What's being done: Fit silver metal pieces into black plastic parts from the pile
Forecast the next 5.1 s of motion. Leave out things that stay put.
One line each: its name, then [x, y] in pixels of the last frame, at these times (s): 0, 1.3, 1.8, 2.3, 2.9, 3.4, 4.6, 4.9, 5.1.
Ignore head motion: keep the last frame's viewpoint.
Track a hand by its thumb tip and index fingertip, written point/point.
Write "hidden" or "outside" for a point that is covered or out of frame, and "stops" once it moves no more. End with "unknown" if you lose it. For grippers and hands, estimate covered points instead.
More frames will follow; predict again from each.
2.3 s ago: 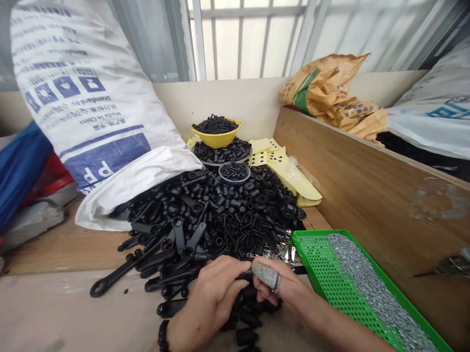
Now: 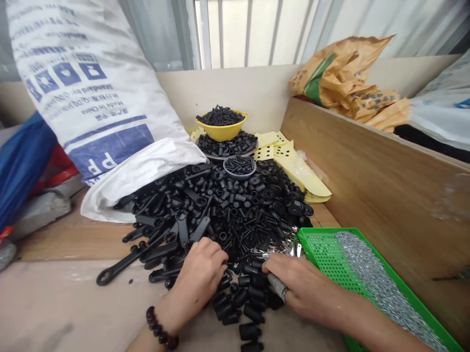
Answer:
left hand: [223, 261]/[227, 267] [220, 242]/[216, 246] [213, 250]/[212, 262] [230, 256]/[227, 270] [237, 241]/[236, 252] [238, 267]/[250, 256] [238, 242]/[250, 240] [234, 250]/[249, 240] [229, 261]/[251, 241]
right hand: [294, 287]/[267, 282] [247, 256]/[239, 256] [235, 259]/[229, 250] [245, 255]/[235, 249] [254, 256]/[248, 261] [275, 255]/[271, 267] [271, 266]/[268, 279] [269, 264]/[265, 275] [265, 264]/[258, 273]

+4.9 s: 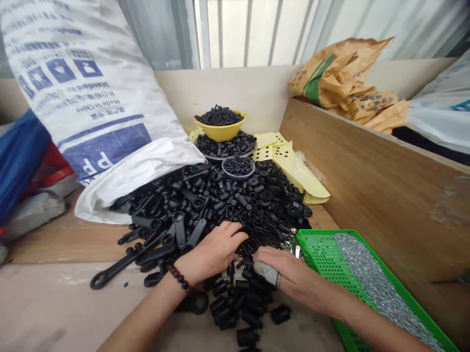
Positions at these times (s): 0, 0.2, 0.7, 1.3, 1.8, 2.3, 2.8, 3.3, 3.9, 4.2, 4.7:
black plastic cylindrical socket: hidden hidden hidden hidden hidden hidden hidden [258, 230] [268, 256] [267, 262] [266, 273]
left hand: [232, 252]/[248, 242] [227, 264]/[249, 244] [236, 253]/[248, 234] [233, 258]/[248, 230] [236, 253]/[248, 231] [232, 244]/[244, 230] [239, 198]/[241, 196] [259, 222]/[259, 226] [273, 251]/[271, 250] [268, 263]/[274, 258] [269, 270]/[272, 267]
right hand: [268, 268]/[264, 279] [264, 267]/[256, 276] [261, 262]/[251, 265] [264, 259]/[248, 259] [264, 253]/[256, 261] [272, 245]/[277, 256] [274, 240]/[284, 252] [281, 242]/[278, 252] [281, 263]/[281, 276] [282, 267]/[292, 285] [286, 286]/[285, 296]

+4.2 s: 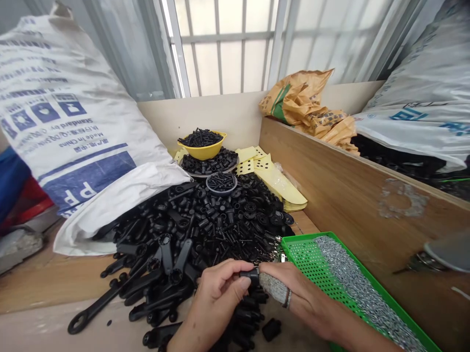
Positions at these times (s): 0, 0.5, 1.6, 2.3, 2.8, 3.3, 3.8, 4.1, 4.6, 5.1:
black plastic cylindrical socket: [250, 278] [250, 289] [245, 291] [227, 288] hidden hidden hidden hidden hidden hidden
black plastic cylindrical socket: hidden hidden hidden hidden hidden hidden hidden hidden [241, 262] [244, 271]
left hand: [250, 278]/[257, 272] [250, 285]/[256, 282] [242, 293]/[252, 288] [221, 282]/[228, 288] unknown
right hand: [263, 281]/[274, 298] [270, 300]/[270, 311] [260, 295]/[258, 312] [267, 273]/[251, 277] [260, 275]/[242, 279] [269, 250]/[249, 249] [261, 259]/[251, 262] [269, 260]/[251, 259] [250, 254]/[250, 263] [263, 263]/[276, 279]

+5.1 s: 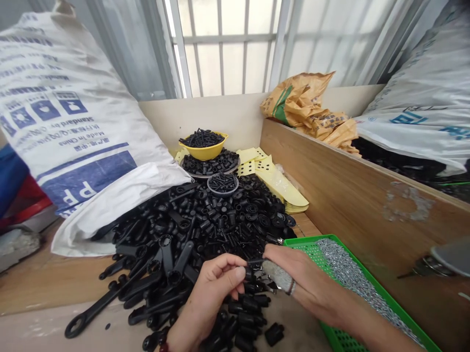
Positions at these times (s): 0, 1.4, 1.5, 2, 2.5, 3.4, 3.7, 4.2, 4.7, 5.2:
black plastic cylindrical socket: [248, 274] [255, 291] [256, 294] [257, 308] [257, 324] [237, 281] hidden hidden hidden hidden
left hand: [248, 267]/[248, 270] [258, 288]/[257, 288] [257, 287]/[256, 288] [259, 312]/[270, 305] [259, 335]/[265, 318] [230, 282]/[238, 282] [232, 276]/[239, 276] [247, 264]/[251, 273] [215, 258]/[218, 254] [212, 249]/[217, 247]
right hand: [267, 266]/[281, 282] [267, 311]/[265, 320] [266, 312]/[263, 316] [279, 320]/[265, 322] [274, 346]/[260, 338] [288, 268]/[277, 269] [292, 267]/[279, 266] [279, 282]/[266, 283] [269, 273]/[260, 276] [265, 278]/[258, 284]

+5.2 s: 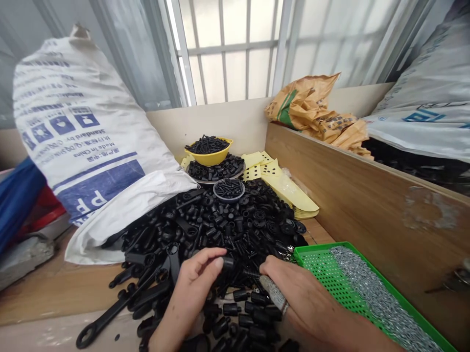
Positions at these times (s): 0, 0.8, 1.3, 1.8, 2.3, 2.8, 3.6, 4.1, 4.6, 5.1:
black plastic cylindrical socket: [228, 264] [253, 295] [259, 306] [267, 321] [234, 298] hidden hidden hidden hidden hidden
right hand: [277, 289]/[269, 296] [254, 291]/[262, 298] unknown

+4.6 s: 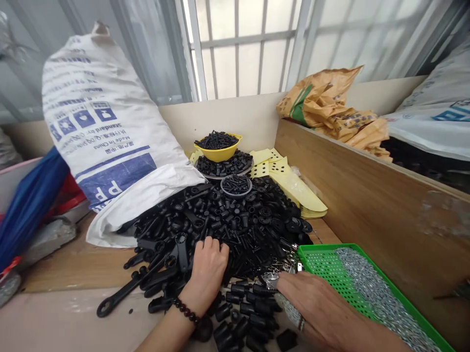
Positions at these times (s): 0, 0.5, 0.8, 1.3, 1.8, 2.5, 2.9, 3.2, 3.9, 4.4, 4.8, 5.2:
black plastic cylindrical socket: hidden [246, 269] [262, 288] [264, 297] [267, 309] [237, 291] [205, 277] [208, 283] hidden hidden hidden hidden
thin black plastic pin: hidden hidden hidden hidden hidden hidden hidden hidden hidden [227, 254] [234, 254] [243, 254]
left hand: [217, 253]/[226, 257] [241, 266]/[247, 263] [261, 286]/[262, 282] [266, 301]/[269, 293] [264, 310]/[267, 304] [229, 292]/[236, 290] [205, 276]/[210, 275] [203, 286]/[210, 285] [221, 282]/[228, 288] [225, 272]/[230, 269] [242, 264]/[243, 263] [238, 264]/[244, 266]
right hand: [305, 311]/[287, 313] [292, 292]/[283, 298] [292, 301]/[277, 303] [286, 315]/[273, 321] [280, 327]/[277, 326] [274, 305]/[254, 299] [237, 279]/[239, 292] [231, 278]/[235, 289] [232, 270]/[232, 272] [249, 256]/[228, 258] [248, 266]/[232, 267] [259, 258]/[248, 256]

